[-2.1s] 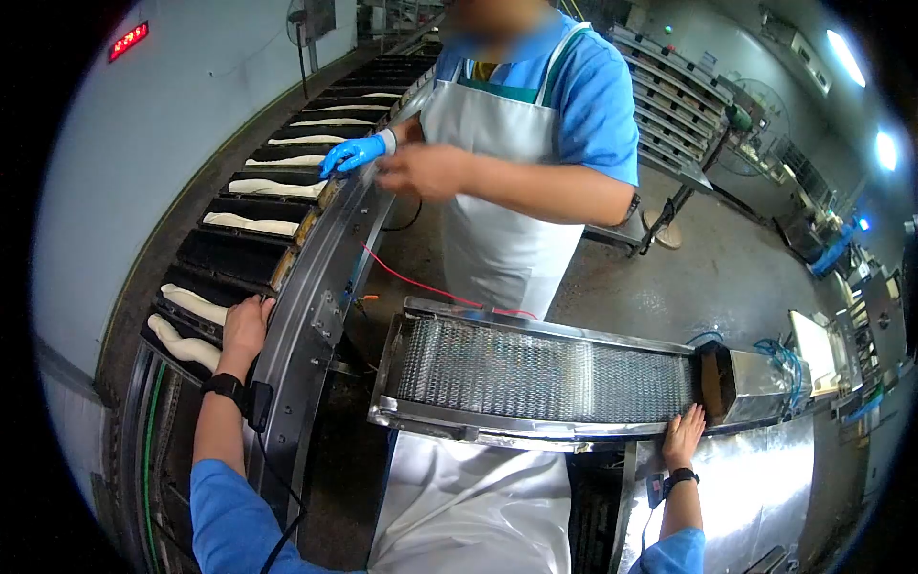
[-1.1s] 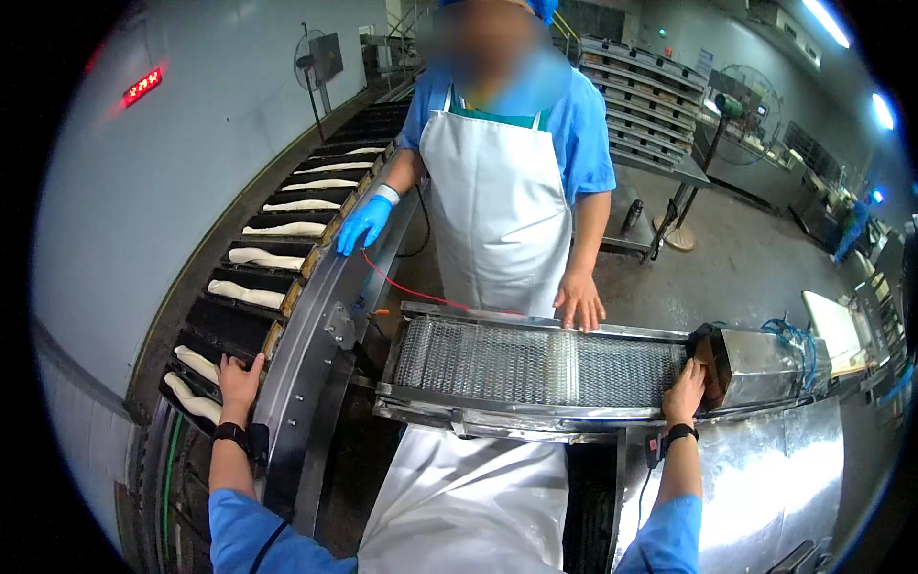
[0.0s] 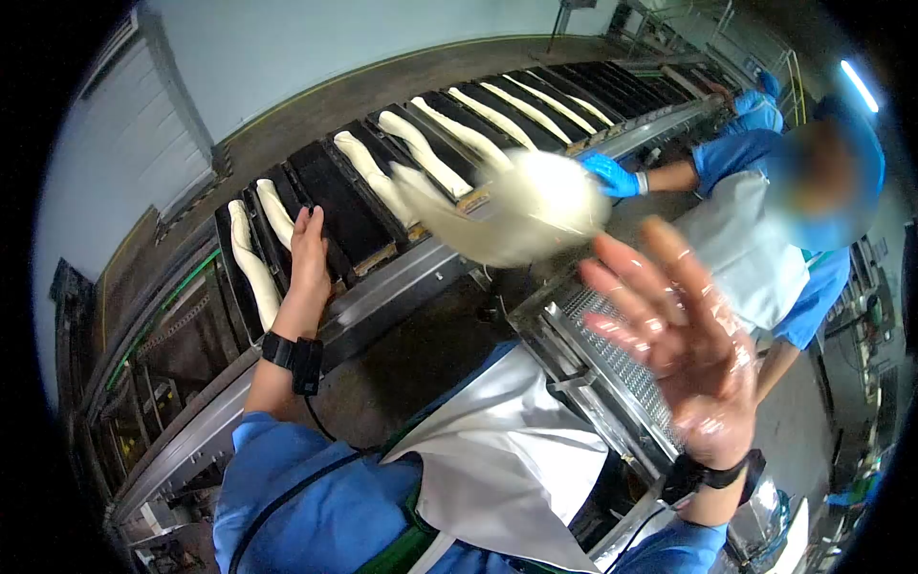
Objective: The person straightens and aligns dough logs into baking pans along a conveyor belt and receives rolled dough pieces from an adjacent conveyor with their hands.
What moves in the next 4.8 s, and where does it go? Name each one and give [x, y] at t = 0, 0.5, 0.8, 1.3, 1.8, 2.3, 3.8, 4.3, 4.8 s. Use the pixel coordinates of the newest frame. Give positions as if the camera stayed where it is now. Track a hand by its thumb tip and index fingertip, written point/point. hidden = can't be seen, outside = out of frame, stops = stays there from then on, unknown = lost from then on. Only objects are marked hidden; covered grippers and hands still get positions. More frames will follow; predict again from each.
rolled dough log: [509, 212] [321, 212] [292, 223] [391, 158] [391, 158] hidden hidden hidden hidden
black multi-slot baking pan: hidden [627, 105] [627, 105] [627, 105] [627, 105] [627, 105] [596, 140] [601, 143] [595, 137]
left hand: [317, 206]/[303, 211] [328, 232]/[298, 230] [268, 222]/[271, 209] [442, 168]/[436, 138] [568, 212]/[579, 186] [555, 203]/[557, 176] [541, 187]/[494, 164] [542, 188]/[497, 168] [548, 189]/[502, 167]
right hand: [672, 419]/[663, 240] [672, 397]/[674, 355] [695, 427]/[701, 406] [674, 498]/[698, 502] [683, 468]/[709, 491] [683, 475]/[709, 496] [705, 471]/[724, 485] [711, 463]/[739, 455] [710, 472]/[724, 466]

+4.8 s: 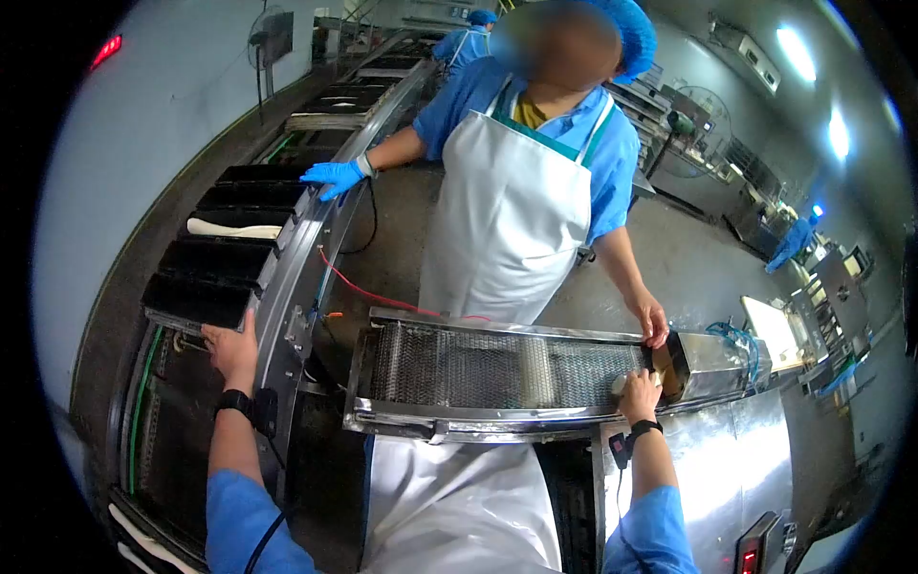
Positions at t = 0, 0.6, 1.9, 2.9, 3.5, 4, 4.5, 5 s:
rolled dough log: [631, 382] [405, 248] [198, 309] [201, 328] [208, 319] [213, 328] [211, 335] [197, 330]
black multi-slot baking pan: [232, 240] [183, 260] [248, 238] [245, 252] [255, 247] [260, 254] [253, 258] [239, 260]
left hand: [250, 311]/[203, 323] [244, 309]/[195, 324] [236, 309]/[198, 331] [234, 336]/[208, 345] [233, 321]/[215, 345] [261, 294]/[237, 305] [258, 298]/[236, 306] [229, 330]/[222, 351]
right hand: [623, 396]/[631, 381] [507, 153]/[472, 156] [636, 409]/[659, 402] [645, 401]/[667, 396] [650, 395]/[667, 378] [650, 389]/[667, 368] [640, 378]/[640, 373] [630, 348]/[633, 332]

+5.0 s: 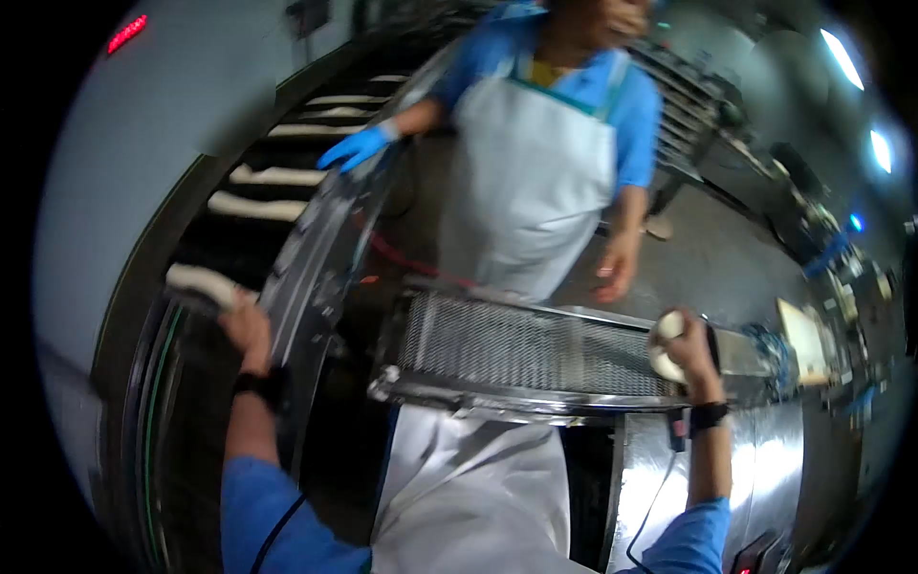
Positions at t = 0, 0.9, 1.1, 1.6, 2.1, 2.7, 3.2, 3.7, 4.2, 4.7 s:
rolled dough log: [205, 284] [209, 286] [216, 293] [213, 295] [209, 297] [177, 256] [166, 258] hidden hidden hidden
rolled dough log: [666, 346] [229, 245] stops
black multi-slot baking pan: [251, 215] [257, 212] [252, 210] [248, 210] [249, 213] [251, 215] [240, 222] [236, 202] stops
left hand: [240, 285]/[233, 307] [240, 285]/[237, 304] [232, 283]/[224, 300] [226, 287]/[221, 307] [226, 294]/[219, 317] [220, 246]/[180, 254] [191, 254]/[167, 260] [352, 186]/[354, 155] [348, 253]/[359, 234] [333, 250]/[345, 228]
right hand: [658, 335]/[663, 319] [578, 419]/[572, 392] [587, 464]/[595, 452] [606, 568]/[619, 539] [670, 559]/[675, 541] [646, 434]/[668, 421] [631, 408]/[659, 401] [630, 403]/[661, 392] [660, 370]/[685, 371] [680, 366]/[695, 354]

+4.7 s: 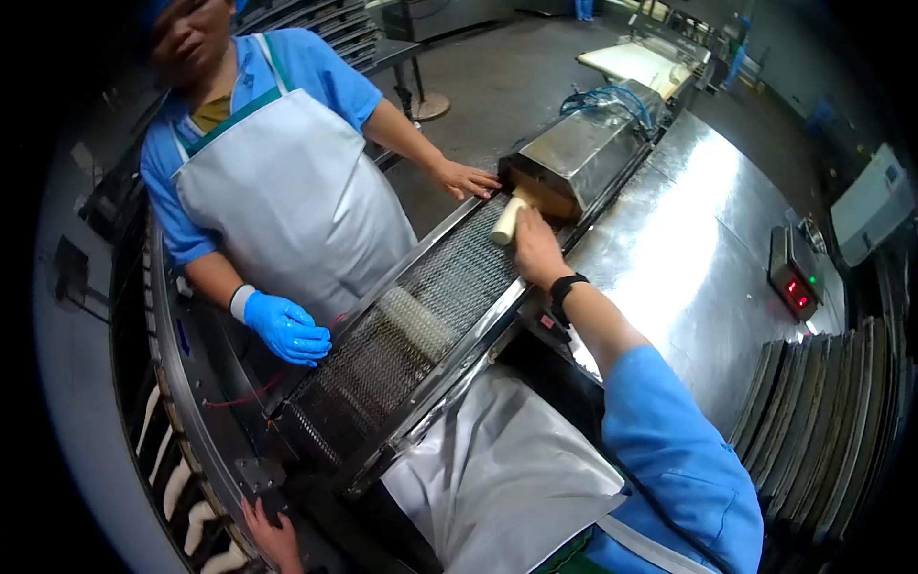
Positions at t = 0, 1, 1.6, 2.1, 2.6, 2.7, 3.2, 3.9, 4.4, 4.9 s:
rolled dough log: [509, 218] [508, 254] [699, 329] [630, 252] [514, 310] [415, 311] [199, 512] stops
black multi-slot baking pan: hidden hidden hidden [173, 506] [196, 530] [197, 534] [195, 527] [187, 478] [180, 473] [177, 471]
left hand: [276, 522]/[256, 504] [280, 522]/[256, 508] [281, 521]/[260, 504] [256, 515]/[231, 503] [245, 522]/[229, 541] [250, 523]/[231, 545] [254, 519]/[227, 540] [216, 507]/[207, 511] [205, 499]/[197, 510] [206, 497]/[195, 507]
right hand: [523, 235]/[523, 208] [505, 295]/[499, 278] [722, 318]/[737, 322] [629, 296]/[633, 262] [506, 388]/[488, 380] [406, 510]/[373, 486] [339, 511]/[288, 463] [528, 246]/[546, 220] [530, 241]/[542, 208] [515, 230]/[514, 203]

